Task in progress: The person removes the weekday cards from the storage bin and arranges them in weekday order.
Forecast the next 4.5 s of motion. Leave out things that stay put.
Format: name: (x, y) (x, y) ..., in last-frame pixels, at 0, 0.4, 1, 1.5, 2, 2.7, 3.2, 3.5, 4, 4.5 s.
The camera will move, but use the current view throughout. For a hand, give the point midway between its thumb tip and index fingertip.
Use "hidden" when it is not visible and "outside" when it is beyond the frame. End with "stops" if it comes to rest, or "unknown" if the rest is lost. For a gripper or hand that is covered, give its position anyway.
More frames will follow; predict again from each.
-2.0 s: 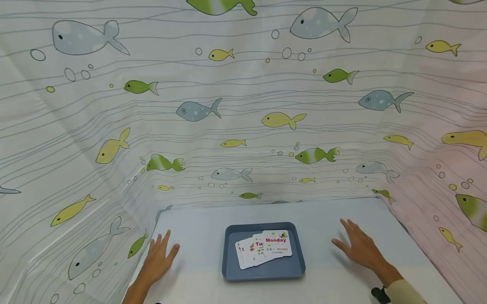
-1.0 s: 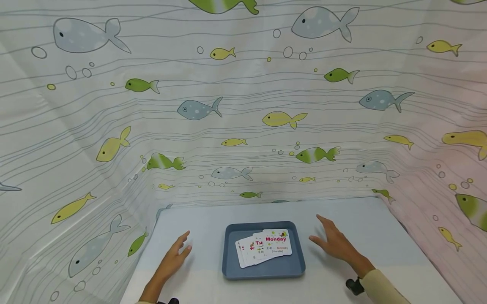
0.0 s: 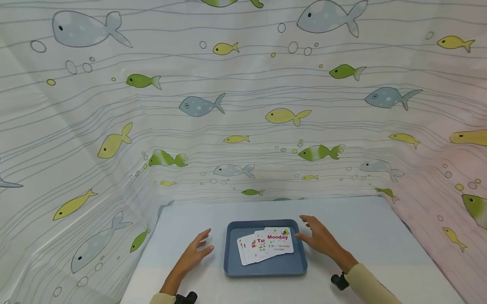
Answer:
left hand: (207, 239) (214, 240) (221, 244) (224, 248) stops
right hand: (294, 227) (288, 230) (280, 232) (276, 236) (276, 239) (274, 241) stops

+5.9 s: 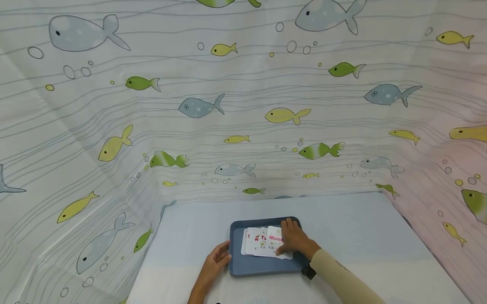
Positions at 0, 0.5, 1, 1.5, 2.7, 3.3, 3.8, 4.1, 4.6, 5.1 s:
Monday card: (280, 242) (279, 239) (281, 235) (296, 224) (327, 220) (321, 222) (318, 224) stops
right hand: (275, 243) (274, 236) (277, 227) (294, 216) (324, 214) (317, 215) stops

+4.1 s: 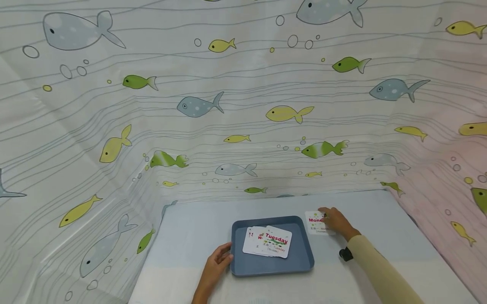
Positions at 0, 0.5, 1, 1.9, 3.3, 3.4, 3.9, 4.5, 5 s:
right hand: (317, 216) (318, 216) (318, 217) (321, 212) (288, 225) (287, 226) (278, 235) (275, 240) (274, 243)

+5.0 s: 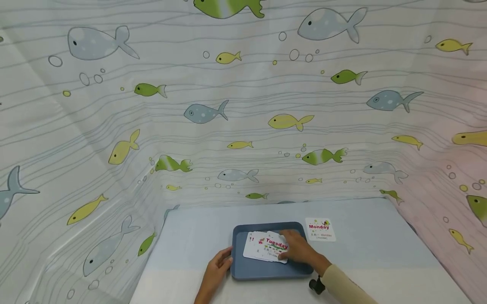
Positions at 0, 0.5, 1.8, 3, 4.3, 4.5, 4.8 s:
Tuesday card: (277, 247) (277, 246) (277, 245) (279, 244) (302, 232) (307, 231) (317, 232)
right hand: (274, 247) (274, 250) (276, 244) (279, 235) (303, 225) (309, 225) (319, 226)

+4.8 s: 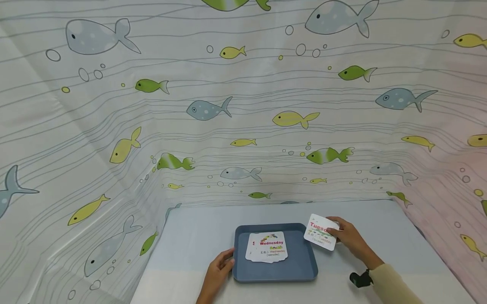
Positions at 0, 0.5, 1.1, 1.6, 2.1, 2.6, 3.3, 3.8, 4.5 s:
Tuesday card: (321, 232) (335, 229) (353, 231) stops
right hand: (324, 226) (338, 223) (351, 222) (350, 222) (352, 225) (354, 227) (353, 232) (353, 233) (331, 226)

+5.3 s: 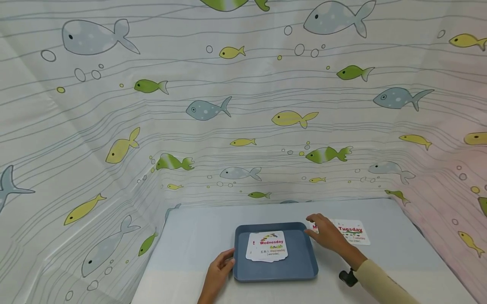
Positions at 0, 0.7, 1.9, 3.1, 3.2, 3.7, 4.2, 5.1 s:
right hand: (302, 227) (281, 232) (272, 238) (271, 247) (270, 246) (271, 242) (271, 237) (272, 232)

